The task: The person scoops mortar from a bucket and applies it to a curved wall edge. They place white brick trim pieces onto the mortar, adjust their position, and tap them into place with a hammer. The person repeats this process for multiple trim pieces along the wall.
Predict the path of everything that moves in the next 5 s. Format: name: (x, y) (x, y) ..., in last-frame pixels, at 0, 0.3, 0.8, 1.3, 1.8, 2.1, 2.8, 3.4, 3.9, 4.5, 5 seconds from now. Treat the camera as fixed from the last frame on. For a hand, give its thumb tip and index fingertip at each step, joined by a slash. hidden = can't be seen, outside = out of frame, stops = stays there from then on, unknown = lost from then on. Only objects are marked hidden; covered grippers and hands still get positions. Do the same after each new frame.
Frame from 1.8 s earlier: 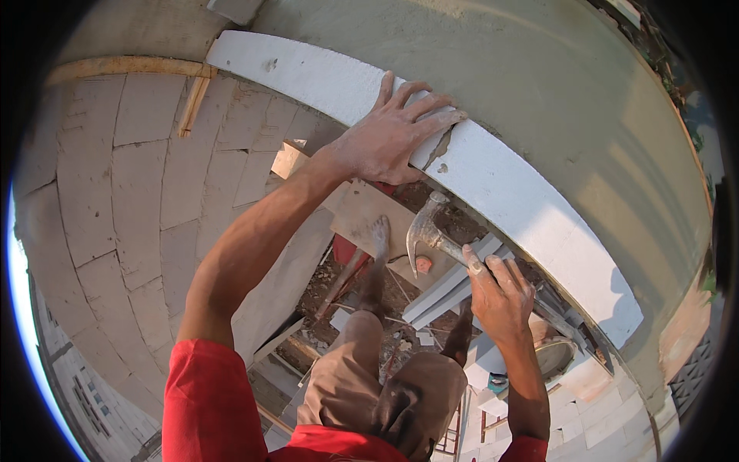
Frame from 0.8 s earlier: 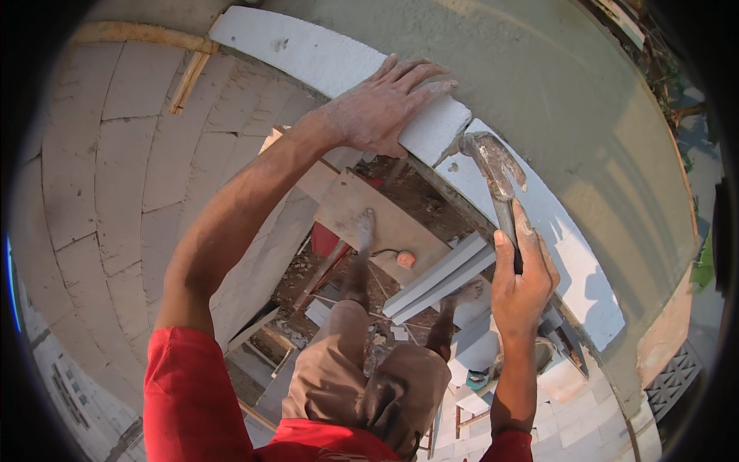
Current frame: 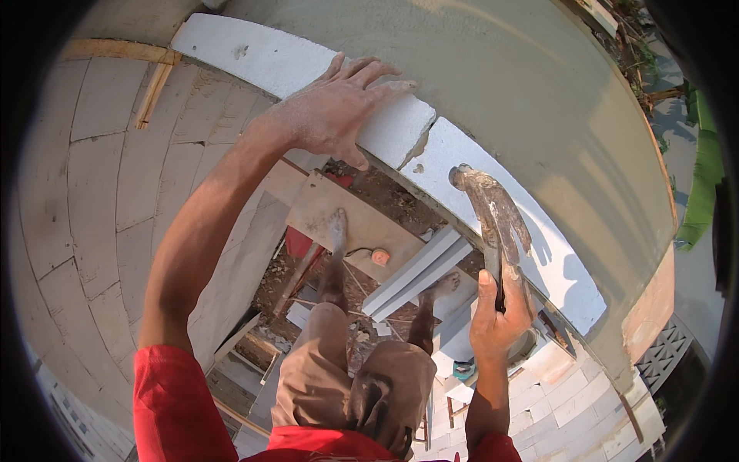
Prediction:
claw hammer: (494, 237) (544, 322) (516, 362) (508, 367) (509, 380) (513, 383) (511, 375) (510, 371) (509, 374) (512, 375) (498, 370)
left hand: (360, 150)/(403, 83) (491, 207)/(510, 154) (496, 237)/(516, 191) (494, 275)/(555, 235) (518, 271)/(568, 262) (520, 266)/(568, 265) (513, 270)/(562, 265) (518, 282)/(565, 271) (522, 278)/(565, 271) (520, 275)/(563, 274) (515, 281)/(564, 273)
right hand: (482, 272)/(503, 246) (528, 342)/(532, 329) (502, 375)/(506, 361) (483, 382)/(491, 370) (478, 391)/(487, 379) (482, 392)/(491, 381) (484, 388)/(490, 379) (489, 384)/(493, 373) (490, 387)/(494, 375) (492, 385)/(496, 372) (471, 378)/(475, 370)

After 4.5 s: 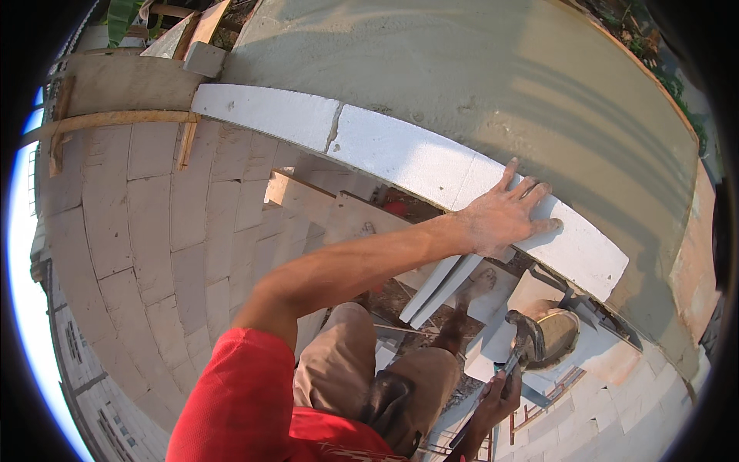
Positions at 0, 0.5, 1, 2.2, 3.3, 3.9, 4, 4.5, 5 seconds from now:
claw hammer: (516, 356) (502, 353) (494, 332) (547, 365) stops
wooden-handled mortar trowel: (521, 367) (521, 367) (521, 367) (521, 367) (537, 378) (524, 358) (525, 363) (537, 375) (541, 376)
left hand: (501, 234)/(553, 223) (492, 240)/(549, 219) (534, 230)/(534, 176) (517, 212)/(517, 162) (499, 199)/(503, 148) (510, 223)/(517, 166) (510, 227)/(522, 173) (522, 229)/(528, 178) (527, 227)/(535, 177)
right hand: (502, 372)/(511, 360) (482, 367)/(491, 360) (480, 332)/(482, 336) (542, 369)/(545, 369) (502, 397)/(511, 398) (488, 382)/(489, 384) (489, 388)/(492, 390) (499, 403)/(503, 404) (500, 405)/(505, 407)

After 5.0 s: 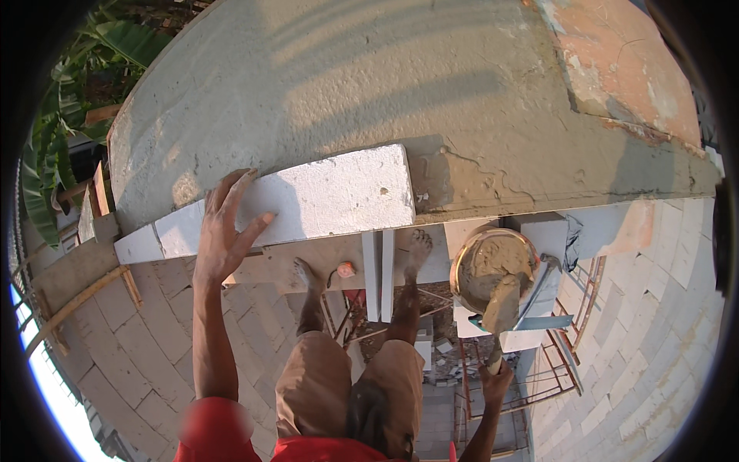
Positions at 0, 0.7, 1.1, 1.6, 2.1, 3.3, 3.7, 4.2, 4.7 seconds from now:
wooden-handled mortar trowel: (500, 318) (504, 314) (501, 301) (486, 296) (482, 300) (468, 308) stops
left hand: (271, 219)/(251, 174) (298, 212)/(273, 166) (285, 221)/(262, 174) (276, 244)/(268, 175) (307, 229)/(306, 161) (258, 178)/(257, 135) (264, 180)/(265, 141) (257, 164)/(257, 124) (259, 179)/(261, 138)
right hand: (480, 365)/(489, 364) (493, 355)/(500, 352) (495, 339)/(505, 334) (482, 338)/(493, 335) (476, 343)/(485, 341) (428, 339)/(434, 340) (322, 370)/(324, 361) (328, 358)/(330, 354) (339, 367)/(339, 371)

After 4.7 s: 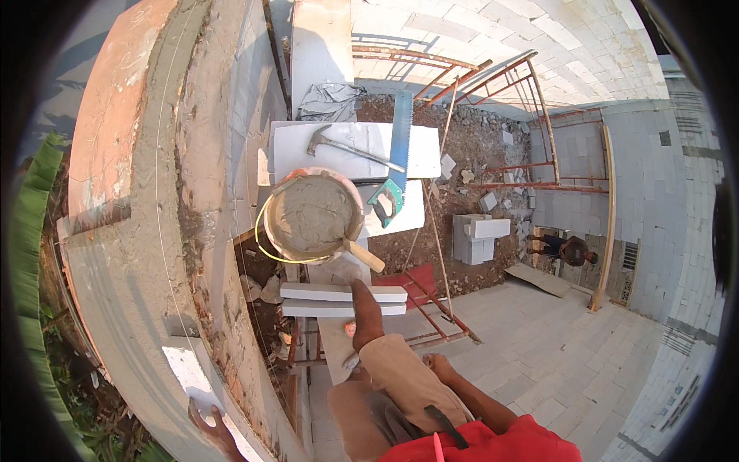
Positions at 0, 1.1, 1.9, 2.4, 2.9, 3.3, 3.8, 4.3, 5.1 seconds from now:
left hand: (210, 406)/(190, 398) (180, 401)/(171, 395) (140, 406)/(128, 393) (133, 426)/(119, 412) outside outside outside outside (250, 423)/(223, 421)
right hand: (416, 368)/(425, 366) (412, 338)/(417, 342) (387, 326)/(394, 322) (389, 348)/(398, 337) (363, 335)/(367, 315) (279, 374)/(282, 347) (270, 380)/(276, 364) (349, 336)/(341, 328) (383, 243)/(390, 226)

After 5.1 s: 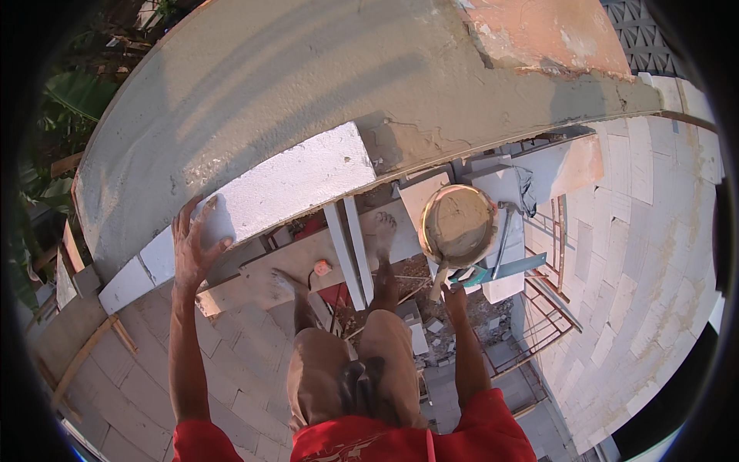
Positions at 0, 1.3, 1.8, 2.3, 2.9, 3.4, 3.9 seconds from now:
wooden-handled mortar trowel: (443, 269) (462, 257) (445, 267) stops
long white brick trim piece: (256, 199) (256, 199) (256, 199) (269, 201) (262, 208) (299, 186) (50, 238)
left hand: (234, 241)/(213, 201) (311, 178)/(316, 137) (236, 208)/(226, 173) (245, 232)/(222, 186) (259, 241)/(248, 179) (240, 247)/(227, 184) (100, 285)/(60, 239)
right hand: (439, 284)/(451, 283) (444, 284)/(454, 281) (465, 234)/(478, 221) (391, 186)/(341, 126) (383, 181)/(335, 125) (447, 240)/(478, 202) (441, 277)/(455, 283)

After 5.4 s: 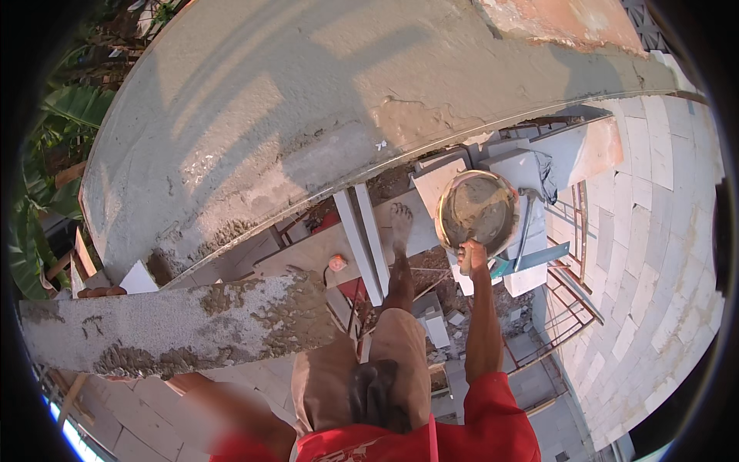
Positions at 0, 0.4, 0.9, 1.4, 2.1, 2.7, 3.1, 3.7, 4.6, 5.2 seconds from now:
wooden-handled mortar trowel: (476, 229) (475, 239) (534, 264) (117, 292) (313, 340) (471, 228) (465, 243) (449, 315) (488, 352) (421, 348)
long white brick trim piece: (185, 327) (196, 316) (201, 262) (157, 250) (197, 286) (217, 309) (227, 301) (262, 254) (273, 258) (252, 254)
left hand: (104, 309)/(98, 259) (114, 311)/(111, 258) (161, 316)/(160, 258) (171, 310)/(182, 250) (159, 315)/(142, 279) (125, 303)/(123, 266) (130, 297)/(131, 260) (182, 243)/(184, 198) (172, 249)/(175, 197) (167, 249)/(169, 198)
right hand: (465, 243)/(463, 245) (470, 272)/(469, 272) (531, 366)/(528, 339) (208, 402)/(180, 363) (364, 424)/(386, 390) (459, 258)/(467, 259) (458, 281)/(460, 282) (486, 371)/(500, 353) (508, 427)/(497, 419) (480, 415)/(451, 423)

